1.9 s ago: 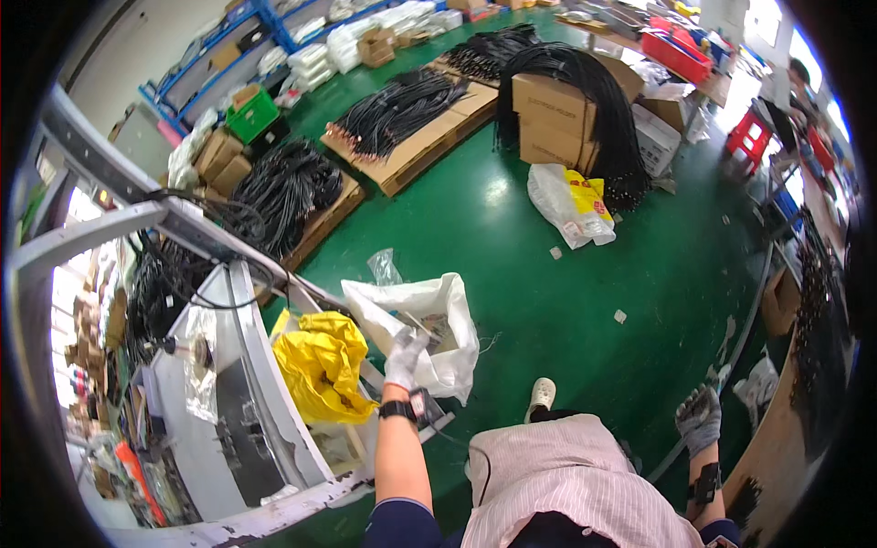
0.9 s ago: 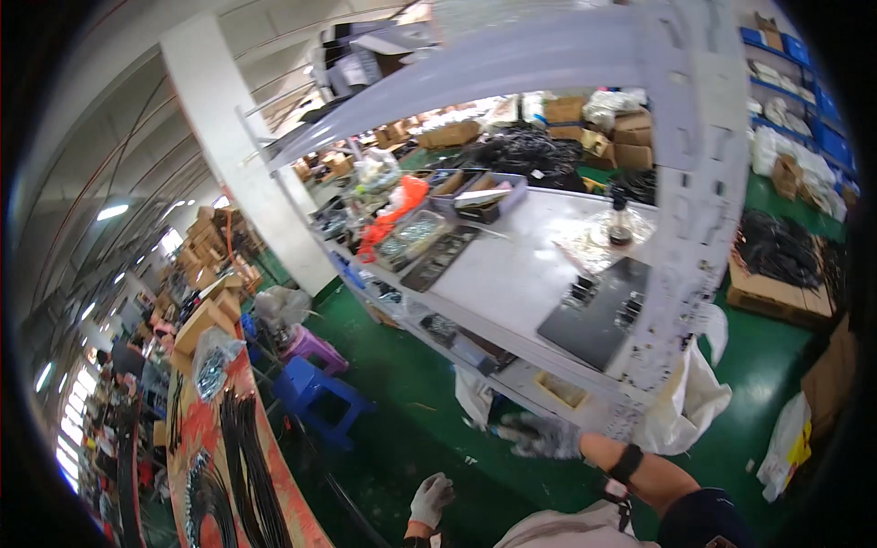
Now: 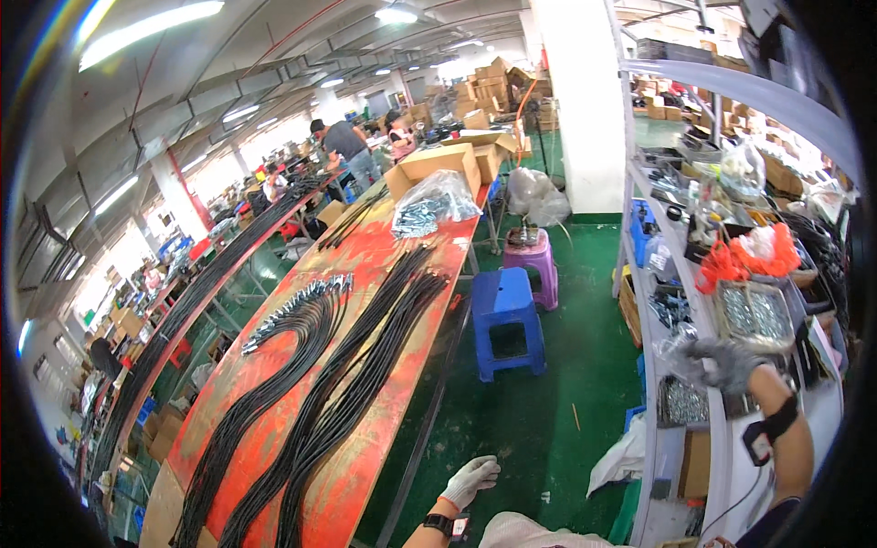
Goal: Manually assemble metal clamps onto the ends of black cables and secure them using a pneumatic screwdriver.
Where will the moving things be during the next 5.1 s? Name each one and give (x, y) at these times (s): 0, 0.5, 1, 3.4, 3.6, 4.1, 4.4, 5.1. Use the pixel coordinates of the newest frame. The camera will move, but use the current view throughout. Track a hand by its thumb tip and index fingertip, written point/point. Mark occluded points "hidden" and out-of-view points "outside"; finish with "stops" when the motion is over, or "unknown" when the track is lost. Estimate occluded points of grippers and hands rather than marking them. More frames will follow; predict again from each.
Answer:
clear plastic bag: (438, 199) (438, 199) (438, 199) (423, 188) (425, 203) (420, 201) (417, 195) (418, 179)
left hand: (489, 461)/(494, 460) (394, 382)/(384, 379) (407, 354)/(372, 348) (397, 310)/(390, 319) (398, 270)/(384, 268) (435, 233)/(421, 233) (422, 227)/(419, 230) (454, 202)/(452, 205)
right hand: (694, 385)/(686, 359) (602, 354)/(597, 357) (585, 289)/(580, 293) (425, 207)/(427, 213) (431, 227)/(434, 229) (441, 212)/(441, 212) (418, 196)/(417, 196) (432, 175)/(432, 161)

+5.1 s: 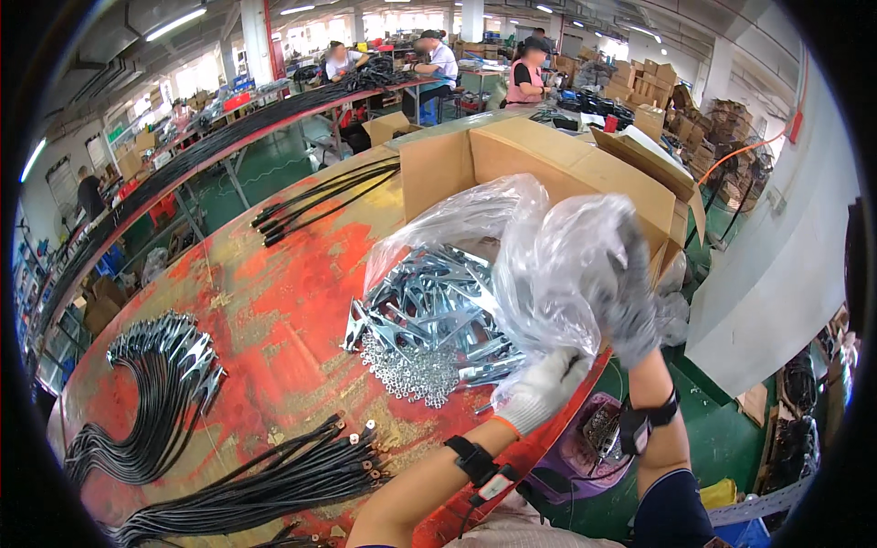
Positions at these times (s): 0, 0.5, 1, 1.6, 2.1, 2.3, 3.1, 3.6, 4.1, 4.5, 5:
clear plastic bag: (534, 253) (556, 268) (555, 270) (556, 253) (542, 254) stops
bundle of black cables with copper lugs: (254, 493) (254, 493) (254, 493) (254, 493) (254, 493) (254, 493) (255, 498) (271, 514) (304, 516) stops
metal spring clamp: hidden hidden hidden hidden hidden hidden (516, 418) (520, 393) (524, 428) (500, 432) (504, 435)
left hand: (586, 369)/(575, 361) (453, 434)/(449, 395) (305, 480)/(277, 444) (305, 490)/(280, 451) (307, 518)/(269, 447) (307, 514)/(269, 447) (308, 511)/(283, 487) (347, 521)/(319, 498) (342, 535)/(313, 508) (376, 487)/(369, 473) (382, 456)/(379, 449)
right hand: (592, 276)/(627, 216) (584, 329)/(581, 300) (569, 357)/(561, 338) (570, 307)/(569, 290) (513, 387)/(502, 359) (507, 384)/(500, 358) (524, 424)/(530, 400) (531, 397)/(528, 373) (541, 419)/(541, 398) (523, 422)/(524, 406) (524, 442)/(518, 423)

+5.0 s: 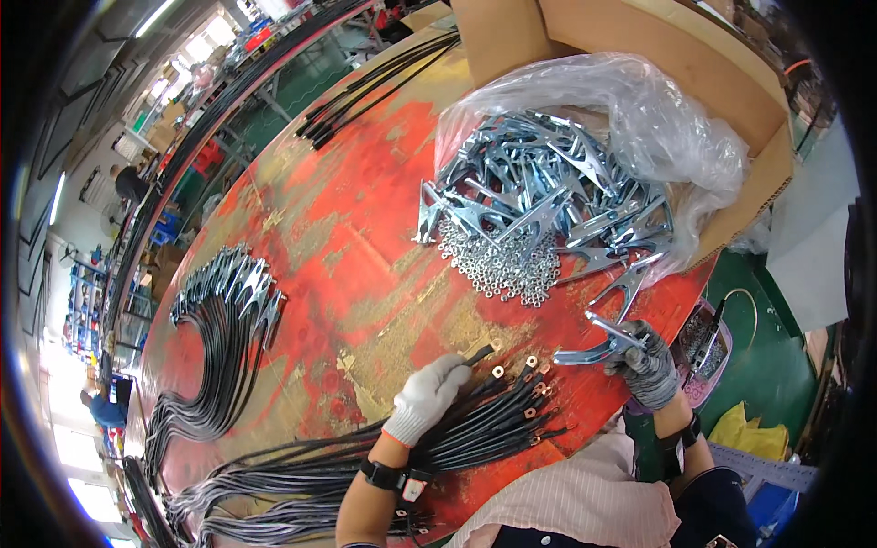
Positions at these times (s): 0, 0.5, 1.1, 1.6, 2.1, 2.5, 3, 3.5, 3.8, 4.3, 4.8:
metal spring clamp: (607, 344) (595, 346) (576, 347) (611, 342) (548, 400) (516, 419) (490, 441) (484, 447) (467, 453) (464, 439) (457, 422)
single black cable: (349, 437) (332, 439) (335, 437) (346, 429) (358, 449) (350, 452) (347, 455) (349, 452) (352, 460) (352, 463) (346, 458)
left hand: (464, 373)/(461, 364) (479, 390)/(478, 370) (354, 442)/(355, 430) (447, 381)/(444, 369) (445, 420)/(447, 403) (441, 438)/(447, 425) (433, 456)/(444, 444) (446, 460)/(454, 443) (446, 469)/(452, 448) (446, 455)/(439, 442) (443, 441)/(434, 421)
right hand: (631, 354)/(622, 329) (612, 351)/(609, 325) (600, 351)/(598, 328) (635, 348)/(629, 329) (578, 403)/(565, 377) (540, 418)/(529, 400) (520, 432)/(505, 420) (507, 446)/(485, 429) (490, 446)/(469, 432) (501, 427)/(478, 408) (498, 380)/(475, 388)

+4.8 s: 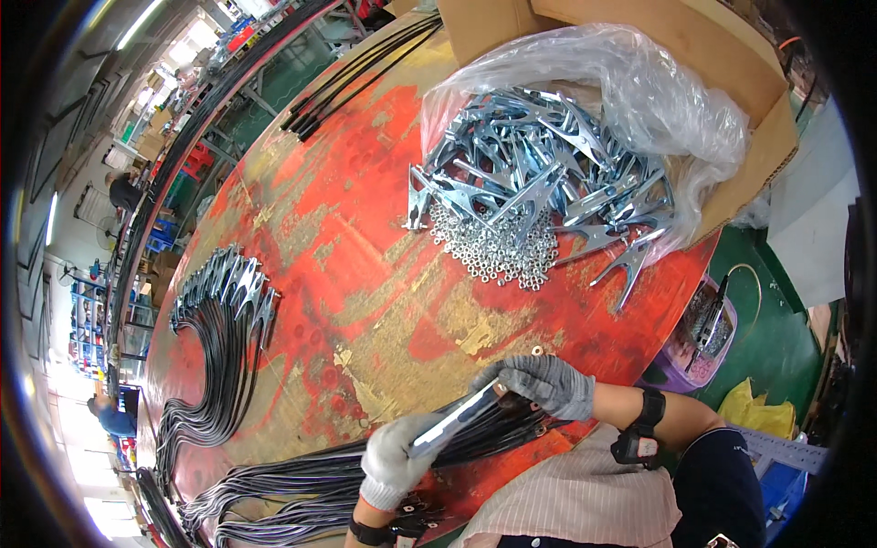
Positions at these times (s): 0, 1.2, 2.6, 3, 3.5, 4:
metal spring clamp: (459, 416) (469, 366) (468, 365) (468, 365) (445, 335) (407, 290)
single black cable: (349, 456) (353, 427) (352, 429) (352, 428) (304, 450) (322, 418)
metal spring clamp: (629, 263) (629, 263) (629, 263) (629, 263) (629, 263) (635, 290)
left hand: (446, 435)/(436, 416) (462, 377)/(487, 350) (459, 379)/(485, 348) (459, 381)/(483, 349) (452, 344)/(453, 326) (453, 392)/(448, 378)
right hand: (499, 372)/(476, 380) (540, 323)/(541, 307) (525, 365)/(511, 330) (526, 366)/(518, 348) (598, 303)/(593, 287) (634, 285)/(626, 249)

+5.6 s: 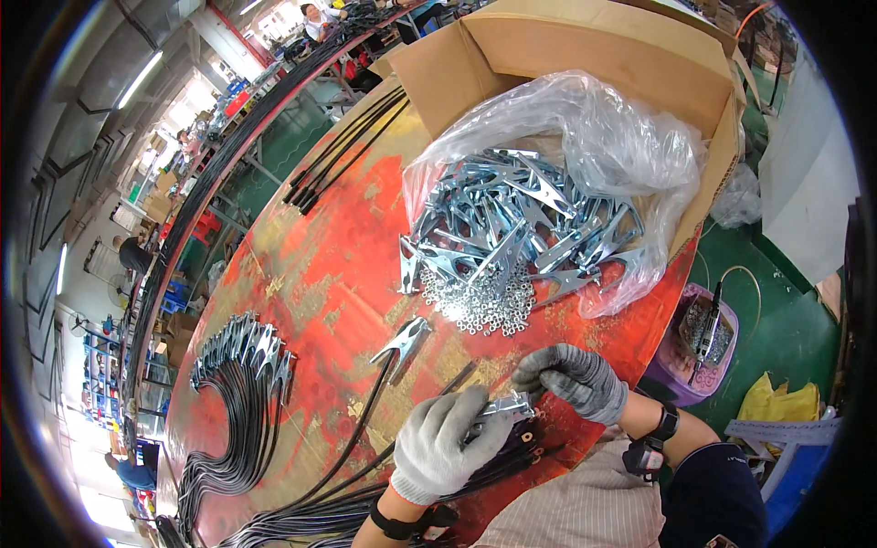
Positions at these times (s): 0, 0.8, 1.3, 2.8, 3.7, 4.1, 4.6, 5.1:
metal spring clamp: (496, 412) (506, 379) (483, 356) (528, 376) (499, 361) (450, 370) (423, 408) (470, 423)
pneumatic screwdriver: (707, 329) (707, 329) (707, 334) (664, 284) (750, 275) (716, 335) (702, 340) (701, 332)
left hand: (492, 423)/(496, 421) (511, 405)/(513, 379) (499, 366)/(493, 347) (538, 373)/(515, 340) (510, 361)/(484, 332) (469, 394)/(449, 362) (437, 429)/(423, 401) (475, 443)/(474, 425)
right hand: (542, 385)/(523, 369) (614, 347)/(598, 322) (690, 346)/(692, 341) (616, 278)/(644, 241) (751, 267)/(739, 246) (710, 328)/(710, 325) (714, 335)/(708, 330) (652, 372)/(645, 359)

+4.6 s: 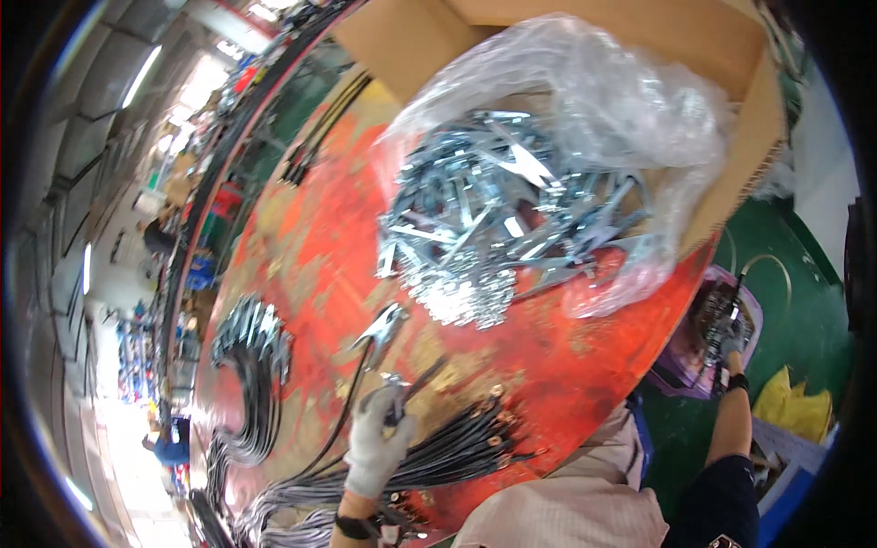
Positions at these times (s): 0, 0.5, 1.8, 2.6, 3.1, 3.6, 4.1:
metal spring clamp: (393, 400) (430, 423) (543, 351) (463, 411) (466, 400) (483, 385) (480, 371)
pneumatic screwdriver: (724, 326) (710, 345) (710, 345) (710, 345) (710, 345) (720, 326) (742, 354)
left hand: (408, 421)/(395, 393) (437, 442)/(432, 428) (430, 410)/(426, 392) (461, 430)/(470, 422) (478, 429)/(473, 395) (490, 416)/(484, 378) (489, 400)/(480, 360)
right hand: (736, 323)/(730, 316) (641, 390)/(633, 376) (571, 391)/(544, 365) (496, 408)/(474, 358) (623, 334)/(605, 293) (727, 331)/(731, 324) (753, 347)/(754, 320)

